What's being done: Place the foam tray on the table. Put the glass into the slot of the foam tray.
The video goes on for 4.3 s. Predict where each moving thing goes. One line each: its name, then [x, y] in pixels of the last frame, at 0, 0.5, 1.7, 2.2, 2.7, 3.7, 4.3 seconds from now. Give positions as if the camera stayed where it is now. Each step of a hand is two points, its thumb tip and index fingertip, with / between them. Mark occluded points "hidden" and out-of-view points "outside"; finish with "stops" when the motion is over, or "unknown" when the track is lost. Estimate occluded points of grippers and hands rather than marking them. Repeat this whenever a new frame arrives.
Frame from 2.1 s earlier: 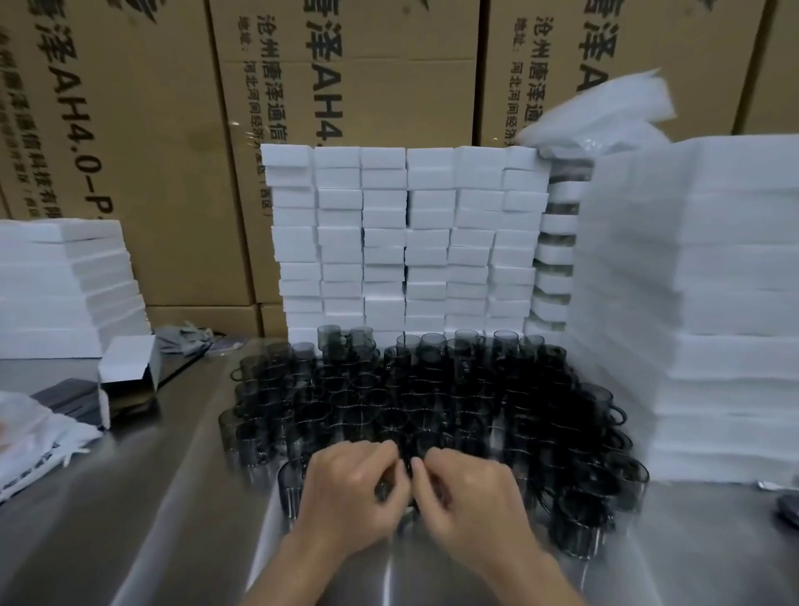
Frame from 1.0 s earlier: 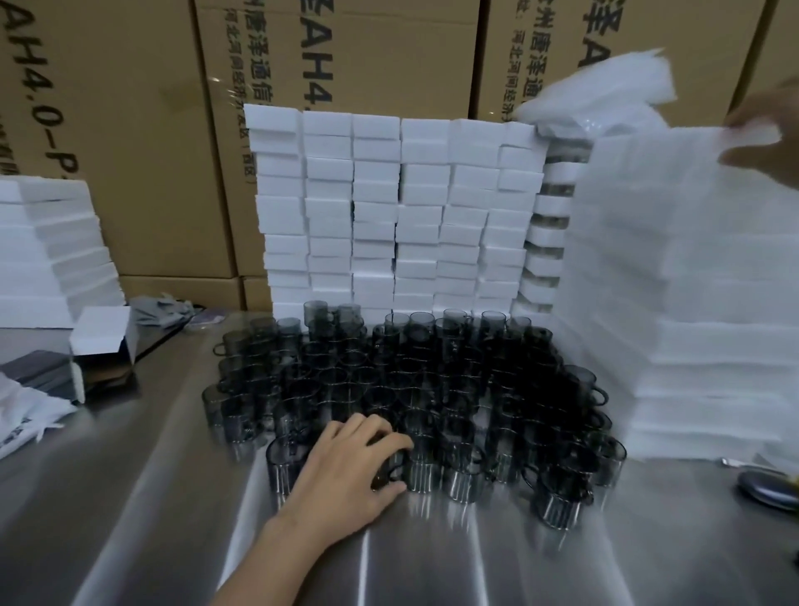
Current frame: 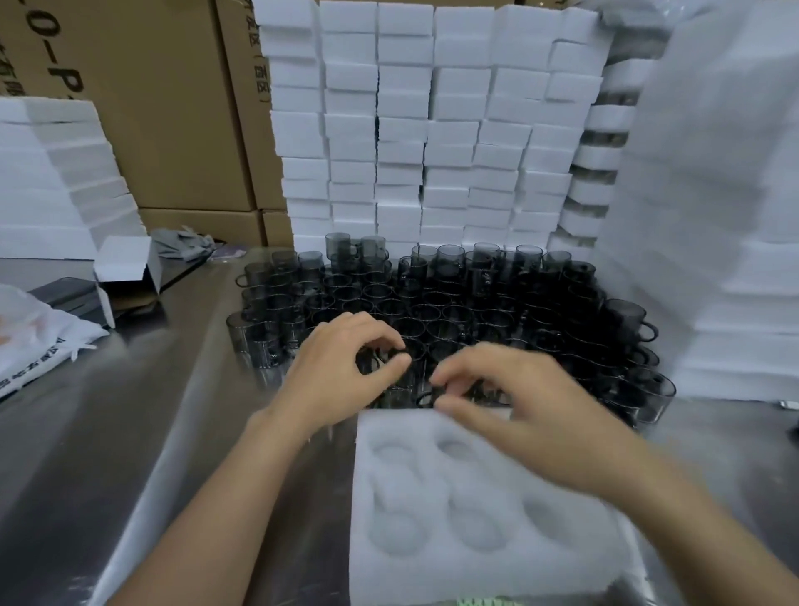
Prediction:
small smoky glass mug: [399, 379] [399, 379] [415, 380] [437, 351] [453, 333] [465, 336] [459, 332]
left hand: [409, 353]/[405, 348] [416, 413]/[413, 358] [417, 359]/[416, 376] [405, 313]/[426, 335] [421, 316]/[435, 329] [447, 362]/[450, 292] [453, 354]/[441, 290]
right hand: [441, 402]/[431, 386] [473, 368]/[471, 375] [456, 387]/[448, 400] [446, 369]/[456, 305] [458, 358]/[470, 316] [479, 331]/[446, 314] [484, 326]/[452, 320]

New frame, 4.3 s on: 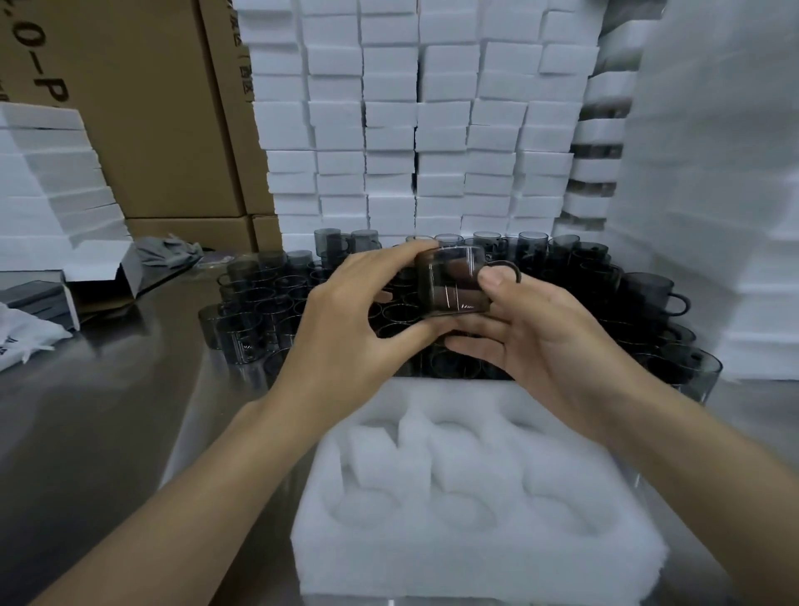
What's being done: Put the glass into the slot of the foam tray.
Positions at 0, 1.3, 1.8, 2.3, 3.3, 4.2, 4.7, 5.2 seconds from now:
small smoky glass mug: [452, 281] [459, 322] [550, 432] [534, 479] [558, 495] stops
small smoky glass mug: hidden hidden [451, 367] [451, 367] [451, 367] [451, 367] [463, 307] [468, 277]
left hand: [448, 319]/[430, 240] [445, 358]/[452, 271] [420, 401]/[423, 371] [416, 394]/[416, 393] [424, 392]/[423, 394] [427, 371]/[439, 354] [432, 297]/[441, 296] [426, 284]/[448, 280]
right hand: [483, 279]/[446, 284] [466, 325]/[452, 297] [535, 458]/[525, 407] [488, 549]/[507, 435] [479, 390]/[494, 396] [484, 362]/[487, 374] [486, 341]/[485, 332] [491, 289]/[467, 275]

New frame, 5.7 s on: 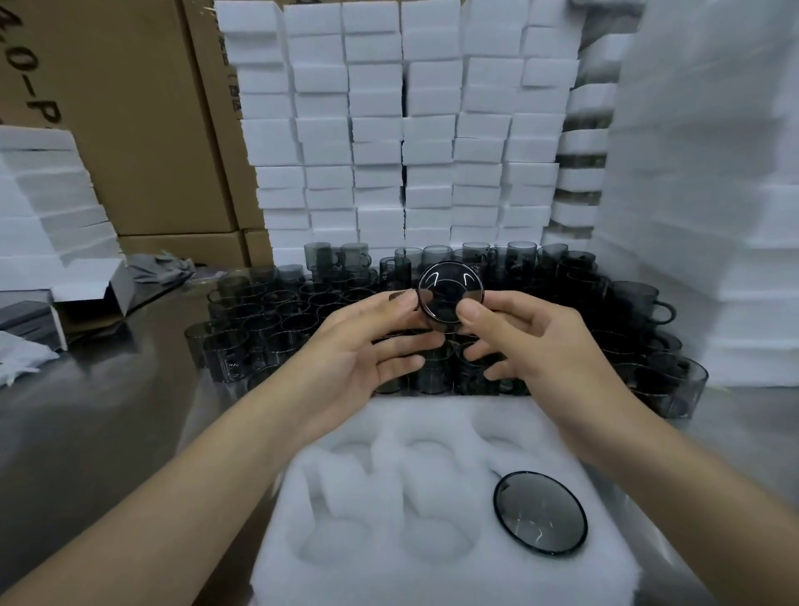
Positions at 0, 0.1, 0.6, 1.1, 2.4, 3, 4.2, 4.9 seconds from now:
small smoky glass mug: [449, 294] [449, 294] [442, 309] [455, 310] [445, 307] [439, 302] [505, 426] [499, 423]
left hand: [412, 290]/[438, 287] [412, 293]/[437, 288] [415, 333]/[422, 270] [432, 340]/[436, 283] [449, 350]/[438, 279] [446, 346]/[436, 265] [526, 435]/[513, 362] [498, 428]/[503, 387]
right hand: [475, 301]/[459, 292] [474, 305]/[457, 293] [453, 341]/[464, 270] [456, 355]/[460, 286] [449, 332]/[450, 312] [442, 347]/[471, 284] [462, 326]/[468, 342] [462, 339]/[437, 328]

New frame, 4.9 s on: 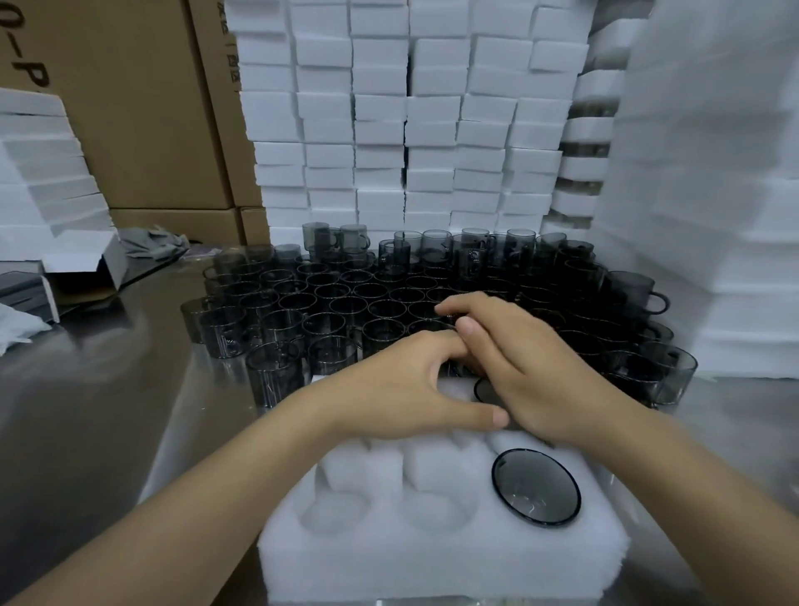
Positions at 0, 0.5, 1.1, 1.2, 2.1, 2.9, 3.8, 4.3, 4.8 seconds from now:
small smoky glass mug: [502, 397] [486, 384] stops
left hand: [494, 408]/[500, 369] [368, 312]/[378, 329] [374, 347]/[353, 337] [377, 338]/[356, 336] [429, 388]/[398, 388] [439, 354]/[421, 320] [436, 323]/[443, 286] [426, 328]/[437, 266] [426, 332]/[431, 240]
right hand: [462, 320]/[437, 310] [442, 361]/[414, 330] [487, 357]/[496, 358] [481, 359]/[491, 363] [439, 358]/[458, 386] [473, 283]/[466, 294] [463, 302]/[431, 284] [445, 319]/[440, 271] [448, 333]/[448, 256]

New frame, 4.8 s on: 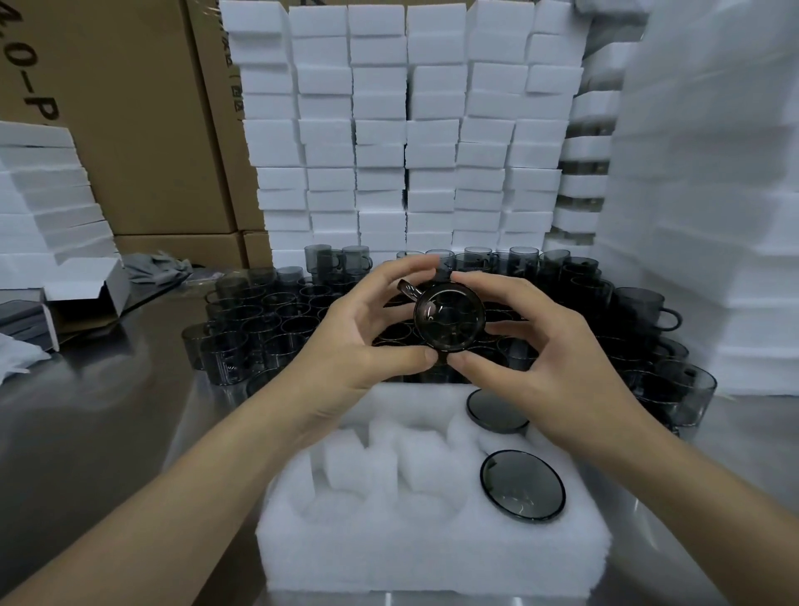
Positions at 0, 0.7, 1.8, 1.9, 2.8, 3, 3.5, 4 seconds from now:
small smoky glass mug: [448, 316] [470, 296] [481, 316] [478, 308] [458, 324] [450, 306] [453, 318] [473, 335]
left hand: [434, 355]/[437, 261] [451, 343]/[443, 261] [455, 348]/[452, 289] [452, 350]/[448, 294] [457, 357]/[447, 281] [448, 344]/[431, 281] [468, 366]/[444, 255] [419, 357]/[446, 277]
right hand: [457, 357]/[455, 277] [496, 283]/[468, 281] [506, 283]/[459, 308] [510, 287]/[467, 296] [474, 311]/[458, 301] [524, 276]/[477, 293] [468, 308]/[428, 315] [485, 308]/[451, 301]

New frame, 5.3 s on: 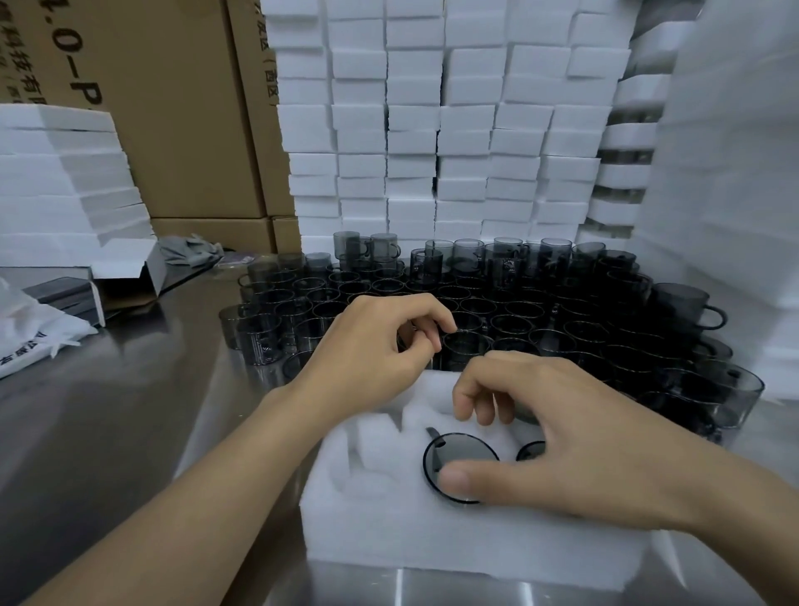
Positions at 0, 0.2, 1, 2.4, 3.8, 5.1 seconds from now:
small smoky glass mug: hidden hidden hidden [401, 327] [507, 320] [528, 297]
left hand: [420, 335]/[454, 329] [419, 335]/[452, 332] [414, 325]/[439, 332] [401, 285]/[392, 315] [494, 362]/[486, 265] [466, 320]/[488, 278]
right hand: [447, 500]/[459, 418] [446, 495]/[452, 436] [543, 366]/[527, 354] [544, 339]/[533, 320] [502, 355]/[500, 278] [546, 273]/[488, 323]

